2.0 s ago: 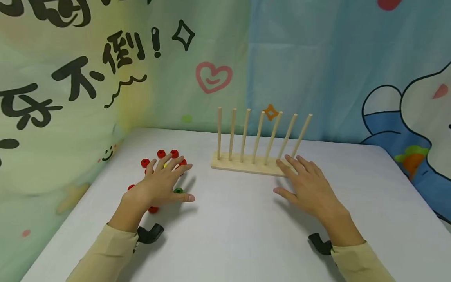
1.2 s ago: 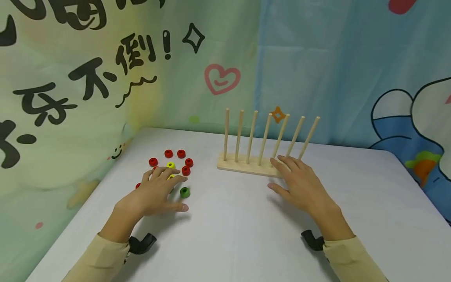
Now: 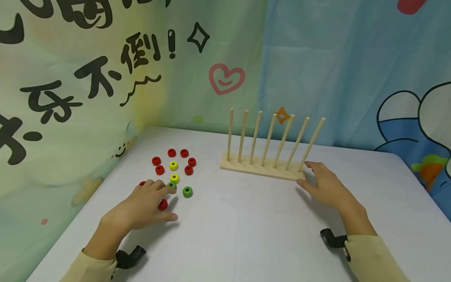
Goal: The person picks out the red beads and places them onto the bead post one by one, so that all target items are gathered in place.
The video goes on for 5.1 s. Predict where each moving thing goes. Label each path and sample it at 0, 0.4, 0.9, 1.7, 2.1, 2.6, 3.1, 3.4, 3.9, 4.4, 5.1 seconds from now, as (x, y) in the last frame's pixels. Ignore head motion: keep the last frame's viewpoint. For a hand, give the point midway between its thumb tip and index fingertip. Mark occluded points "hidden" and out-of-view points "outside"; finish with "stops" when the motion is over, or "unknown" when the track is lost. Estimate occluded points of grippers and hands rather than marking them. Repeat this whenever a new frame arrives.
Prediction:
red bead: (163, 204) (163, 204) (163, 204) (163, 204) (162, 204) (162, 204) (165, 203) (166, 201) (176, 182) (190, 170) (207, 153)
left hand: (184, 203) (182, 202) (177, 206) (172, 205) (172, 205) (171, 206) (173, 204) (175, 203) (184, 183) (196, 173) (215, 156)

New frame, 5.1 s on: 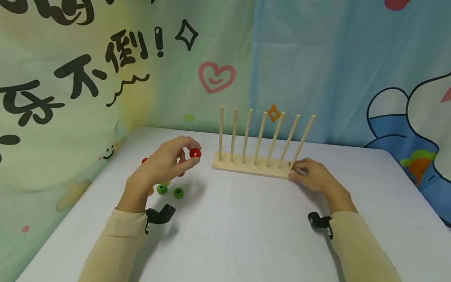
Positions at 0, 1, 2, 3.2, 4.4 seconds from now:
red bead: (195, 154) (219, 143) (244, 131) (264, 113) (254, 163)
left hand: (205, 157) (229, 145) (254, 135) (275, 113) (264, 113)

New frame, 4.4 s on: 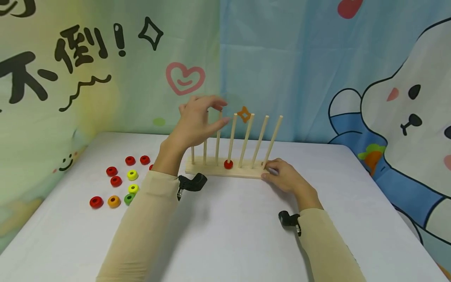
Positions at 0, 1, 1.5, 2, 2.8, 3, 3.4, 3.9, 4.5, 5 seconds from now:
left hand: (234, 114) (197, 113) (178, 120) (154, 141) (140, 157) (140, 163) (148, 183) (151, 193) (146, 192) (147, 181)

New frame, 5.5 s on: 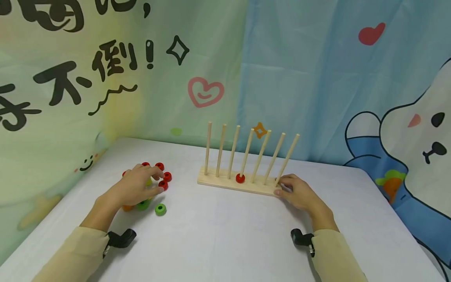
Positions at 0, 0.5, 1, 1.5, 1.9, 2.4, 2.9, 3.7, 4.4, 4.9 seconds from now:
red bead: (163, 186) (163, 186) (163, 185) (168, 175) (183, 161) (206, 152) (234, 138) (254, 126) (251, 126) (242, 171)
left hand: (171, 183) (171, 184) (172, 186) (177, 175) (193, 164) (216, 152) (242, 141) (262, 128) (261, 127) (258, 125)

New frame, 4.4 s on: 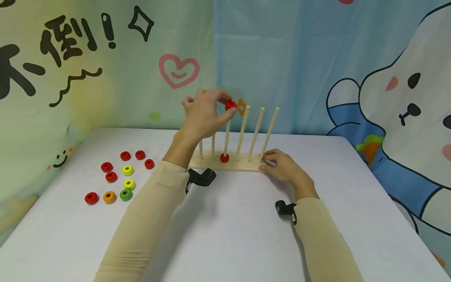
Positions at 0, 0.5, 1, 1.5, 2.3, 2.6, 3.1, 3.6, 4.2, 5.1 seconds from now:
red bead: (230, 106) (225, 153) stops
left hand: (239, 106) (234, 105) (211, 112) (197, 127) (170, 147) (159, 152) (154, 158) (154, 159) (154, 159) (158, 165)

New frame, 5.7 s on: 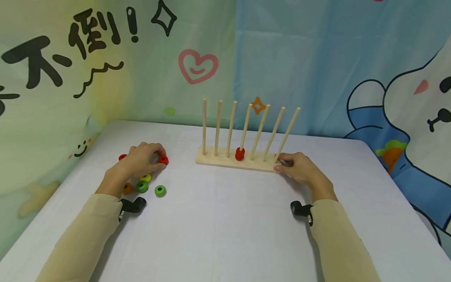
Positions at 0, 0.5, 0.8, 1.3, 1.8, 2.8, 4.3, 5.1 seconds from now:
red bead: (163, 161) (164, 155) (165, 152) (172, 148) (178, 143) (187, 140) (210, 136) (223, 137)
left hand: (172, 162) (174, 155) (175, 153) (182, 150) (189, 146) (197, 142) (220, 139) (231, 140)

